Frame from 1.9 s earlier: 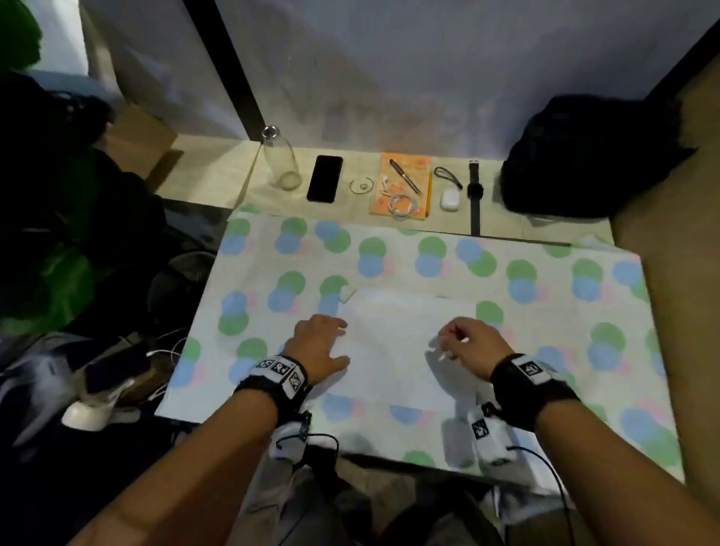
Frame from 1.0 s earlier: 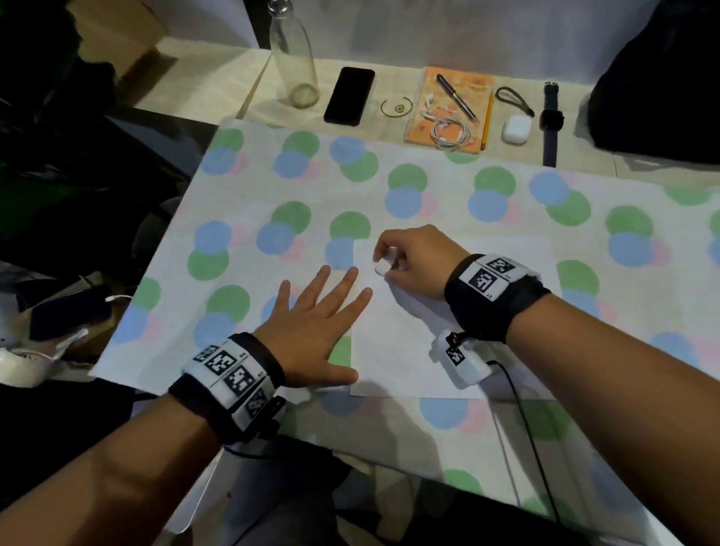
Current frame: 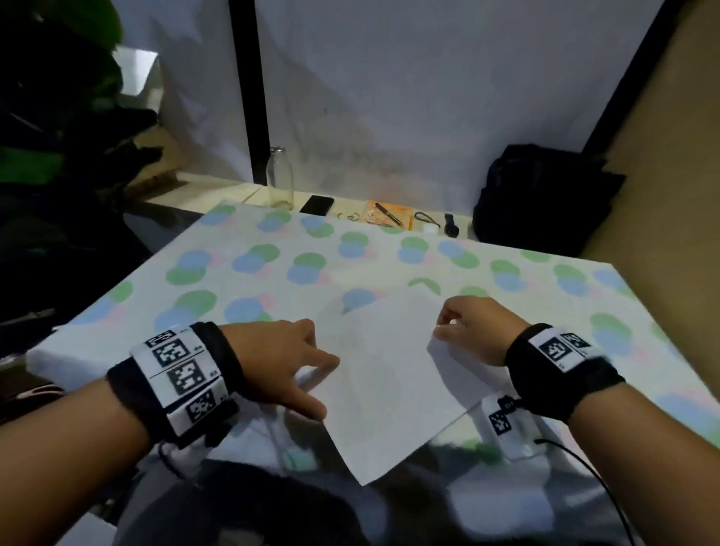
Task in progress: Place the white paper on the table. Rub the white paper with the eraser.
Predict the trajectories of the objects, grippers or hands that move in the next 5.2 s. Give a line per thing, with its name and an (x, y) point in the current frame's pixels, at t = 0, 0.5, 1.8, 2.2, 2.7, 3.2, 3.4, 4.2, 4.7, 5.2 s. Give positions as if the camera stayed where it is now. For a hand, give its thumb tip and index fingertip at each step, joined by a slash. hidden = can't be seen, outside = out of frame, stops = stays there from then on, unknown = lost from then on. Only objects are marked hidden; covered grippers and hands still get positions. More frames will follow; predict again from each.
white paper sheet: (394, 369) (397, 368) (408, 356) (400, 361) (390, 362) stops
left hand: (331, 417)/(335, 366) (372, 445)/(414, 393) (337, 388)/(369, 319) (337, 381)/(373, 312) (345, 381)/(375, 311) (347, 382)/(371, 318) (343, 384)/(373, 320) (348, 380)/(370, 308) (346, 383)/(370, 316) (346, 383)/(370, 316)
right hand: (436, 329)/(442, 330) (459, 341)/(472, 347) (410, 343)/(419, 346) (371, 340)/(371, 330) (357, 350)/(353, 343) (358, 328)/(363, 335) (342, 358)/(356, 356) (362, 318)/(372, 320) (357, 340)/(367, 343) (355, 338)/(365, 344)

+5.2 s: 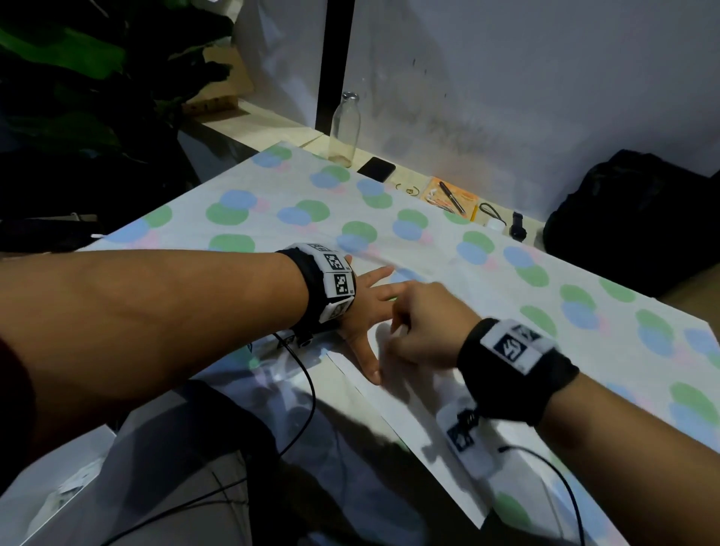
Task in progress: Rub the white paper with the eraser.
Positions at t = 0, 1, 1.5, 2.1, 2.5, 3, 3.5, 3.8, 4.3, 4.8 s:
white paper sheet: (441, 383) (458, 382) (453, 383) (446, 374) (446, 374) (446, 374) (446, 374) (446, 374) (446, 374) (454, 374)
small white eraser: hidden (436, 334) (435, 325) (412, 318) (415, 304) (411, 317) (434, 289) (427, 307) (455, 287) (456, 308)
left hand: (373, 379)/(414, 310) (400, 363)/(423, 295) (384, 370)/(418, 288) (381, 371)/(415, 290) (382, 371)/(413, 289) (385, 371)/(414, 293) (386, 372)/(416, 285) (387, 372)/(418, 287) (387, 373)/(418, 286) (400, 393)/(396, 305)
right hand: (397, 335)/(405, 345) (437, 334)/(446, 337) (426, 331)/(435, 328) (404, 322)/(414, 327) (408, 310)/(418, 313) (406, 321)/(415, 328) (417, 294)/(434, 297) (415, 312)/(425, 318) (444, 291)/(449, 298) (451, 339)/(459, 344)

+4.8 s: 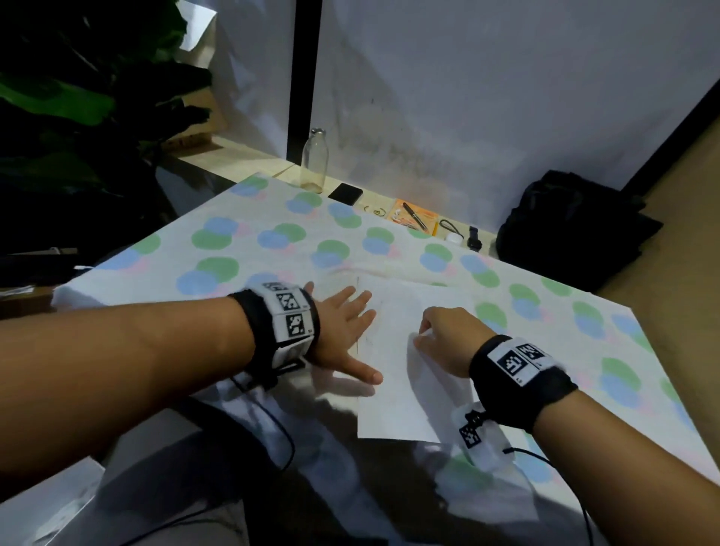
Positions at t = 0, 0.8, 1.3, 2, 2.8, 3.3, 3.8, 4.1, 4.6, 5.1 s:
white paper sheet: (422, 360) (410, 365) (414, 355) (449, 373) (424, 373) stops
small white eraser: (421, 307) (424, 336) (429, 330) (446, 345) (413, 353) (392, 358) (390, 358) (388, 358) (384, 351) (380, 345)
left hand: (379, 380)/(371, 309) (413, 432)/(400, 343) (408, 421)/(407, 363) (344, 361)/(361, 347) (366, 381)/(398, 318) (364, 382)/(397, 314) (368, 380)/(393, 321) (365, 382)/(395, 318) (368, 380)/(392, 317) (366, 380)/(390, 324)
right hand: (419, 333)/(427, 338) (415, 338)/(422, 340) (420, 334)/(424, 332) (438, 353)/(442, 349) (383, 353)/(378, 355) (383, 367)/(383, 368) (377, 345)/(379, 349) (380, 366)/(394, 370) (381, 338)/(390, 338) (375, 352)/(389, 351)

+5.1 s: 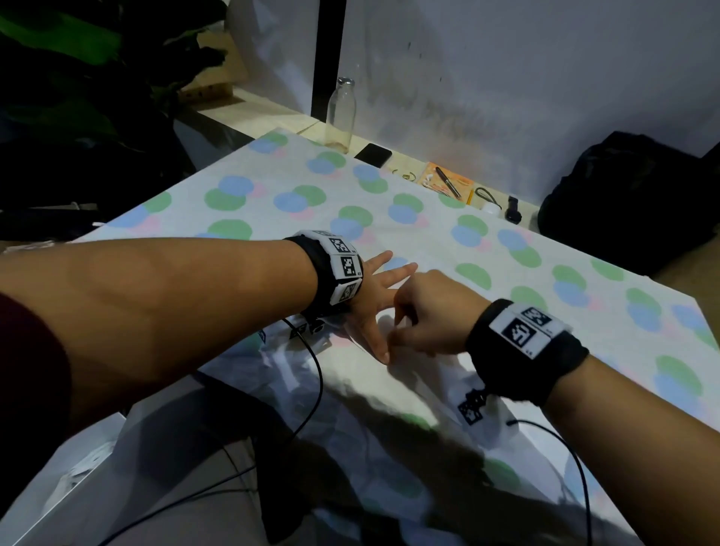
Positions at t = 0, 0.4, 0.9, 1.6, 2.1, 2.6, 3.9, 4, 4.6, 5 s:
white paper sheet: (450, 366) (450, 366) (450, 366) (485, 385) (490, 391) (458, 367) (458, 367) (458, 367) (481, 373) (471, 371)
small white eraser: (403, 324) (408, 313) (434, 320) (470, 331) (412, 335) (399, 343) (421, 295) (431, 288) (471, 329) (453, 315)
left hand: (385, 360)/(414, 301) (387, 361)/(418, 294) (387, 360)/(420, 286) (376, 355)/(413, 283) (378, 376)/(424, 296) (376, 375)/(418, 298) (383, 372)/(420, 288) (381, 374)/(422, 286) (398, 373)/(415, 290) (364, 356)/(390, 296)
right hand: (397, 331)/(413, 332) (401, 316)/(417, 323) (409, 300)/(422, 301) (462, 335)/(468, 331) (399, 341)/(406, 339) (381, 356)/(403, 357) (407, 305)/(426, 304) (410, 297)/(432, 298) (457, 331)/(470, 333) (443, 320)/(451, 316)

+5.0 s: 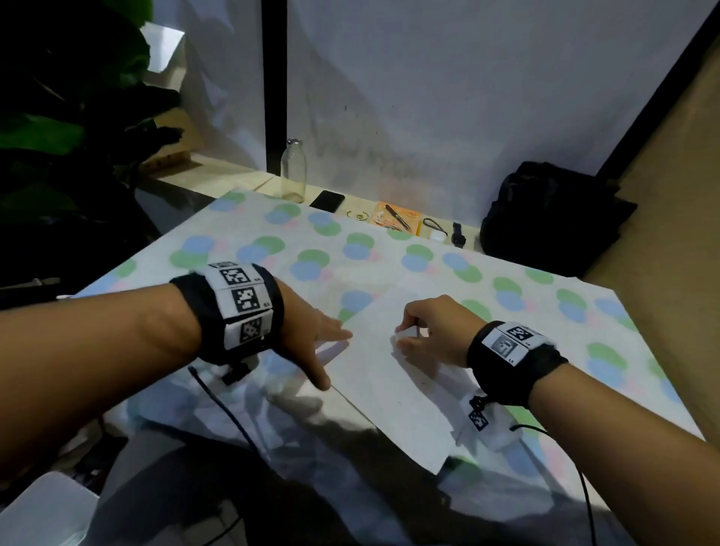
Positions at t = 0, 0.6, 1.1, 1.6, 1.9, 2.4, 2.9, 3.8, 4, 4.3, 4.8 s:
small white eraser: (407, 334) (388, 327) (391, 340) (365, 323) (364, 332) (375, 316) hidden hidden hidden hidden hidden
left hand: (331, 382)/(351, 326) (349, 383)/(377, 299) (338, 373)/(374, 295) (348, 377)/(378, 301) (346, 376)/(377, 302) (348, 379)/(377, 300) (350, 378)/(376, 299) (351, 376)/(373, 305) stops
right hand: (399, 340)/(407, 336) (381, 336)/(386, 330) (384, 347)/(388, 341) (361, 327)/(369, 327) (359, 336)/(367, 338) (365, 320)/(378, 321) (366, 313)/(377, 314) (357, 327)/(368, 331) (359, 321)/(371, 322) stops

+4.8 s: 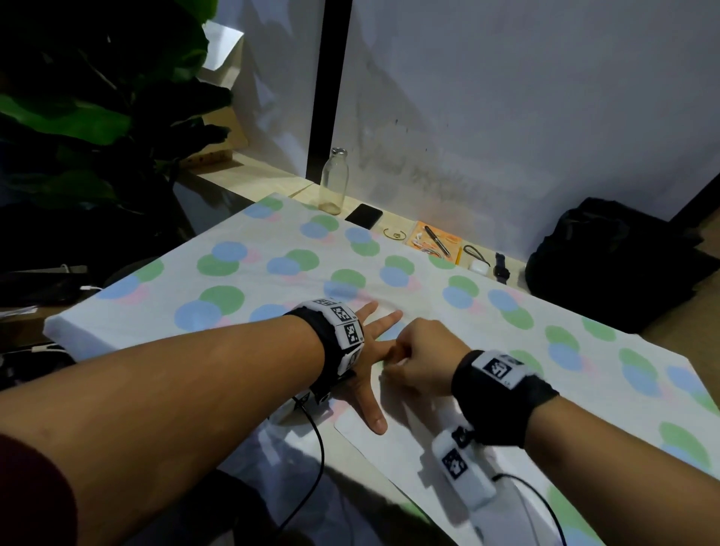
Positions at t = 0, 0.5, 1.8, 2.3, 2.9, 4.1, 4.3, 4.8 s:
white paper sheet: (448, 430) (448, 430) (448, 430) (471, 444) (447, 436) (456, 439) stops
left hand: (380, 428)/(409, 343) (380, 429)/(411, 341) (421, 468)/(420, 376) (452, 449)/(446, 390) (390, 385)/(431, 352) (390, 437)/(420, 359) (391, 438)/(418, 355) (392, 439)/(424, 353)
right hand: (392, 362)/(405, 368) (394, 364)/(405, 369) (431, 402)/(444, 397) (436, 403)/(442, 399) (435, 401)/(446, 396) (403, 417)/(409, 410) (413, 384)/(415, 385) (415, 380)/(421, 382)

